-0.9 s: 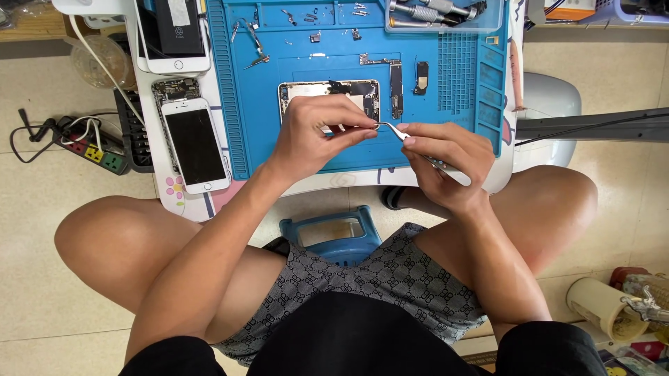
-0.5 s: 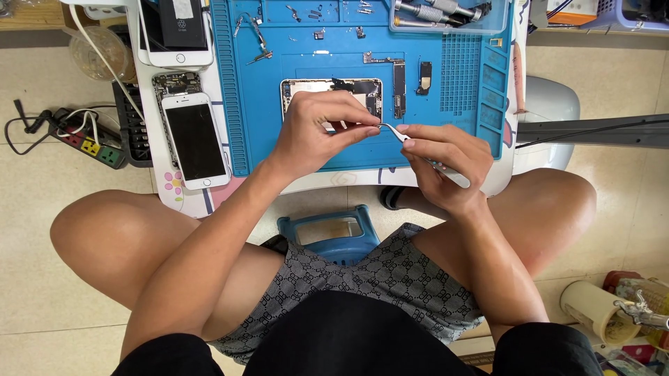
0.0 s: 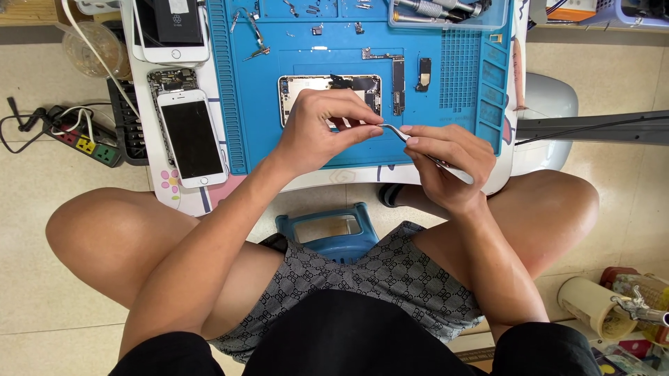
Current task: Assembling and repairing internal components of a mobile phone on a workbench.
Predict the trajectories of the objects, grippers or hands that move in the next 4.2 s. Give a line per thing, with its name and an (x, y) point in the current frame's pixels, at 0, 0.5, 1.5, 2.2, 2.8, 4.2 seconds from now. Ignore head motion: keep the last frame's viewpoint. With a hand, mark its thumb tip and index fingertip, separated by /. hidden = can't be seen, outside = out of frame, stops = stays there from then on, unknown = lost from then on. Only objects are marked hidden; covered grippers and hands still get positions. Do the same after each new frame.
curved metal tweezers: (431, 158) (427, 123) (417, 126) (453, 111) (432, 138) (440, 136)
left hand: (378, 128)/(382, 122) (363, 129)/(366, 118) (361, 120)/(365, 120) (356, 120)/(365, 123) (359, 118)/(365, 121) (356, 121)/(366, 117)
right hand: (405, 141)/(404, 147) (408, 120)/(403, 120) (399, 122)/(396, 120) (435, 107)/(435, 102) (447, 139)/(445, 132) (466, 3)/outside

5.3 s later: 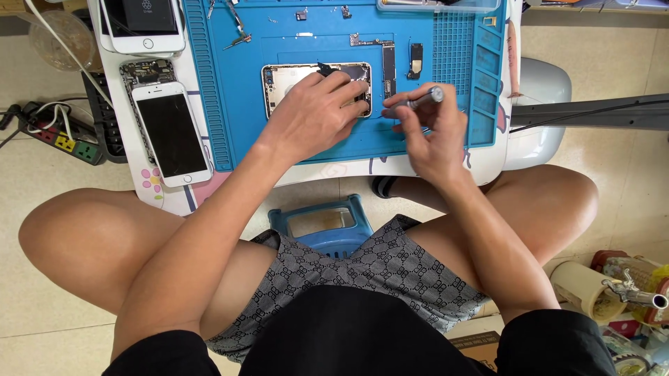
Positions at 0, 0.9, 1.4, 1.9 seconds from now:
silver precision screwdriver: (418, 101) (396, 100) (389, 105) (373, 100)
right hand: (399, 105)/(414, 95) (378, 107)/(392, 95) (368, 106)/(387, 95) (372, 93)/(363, 85)

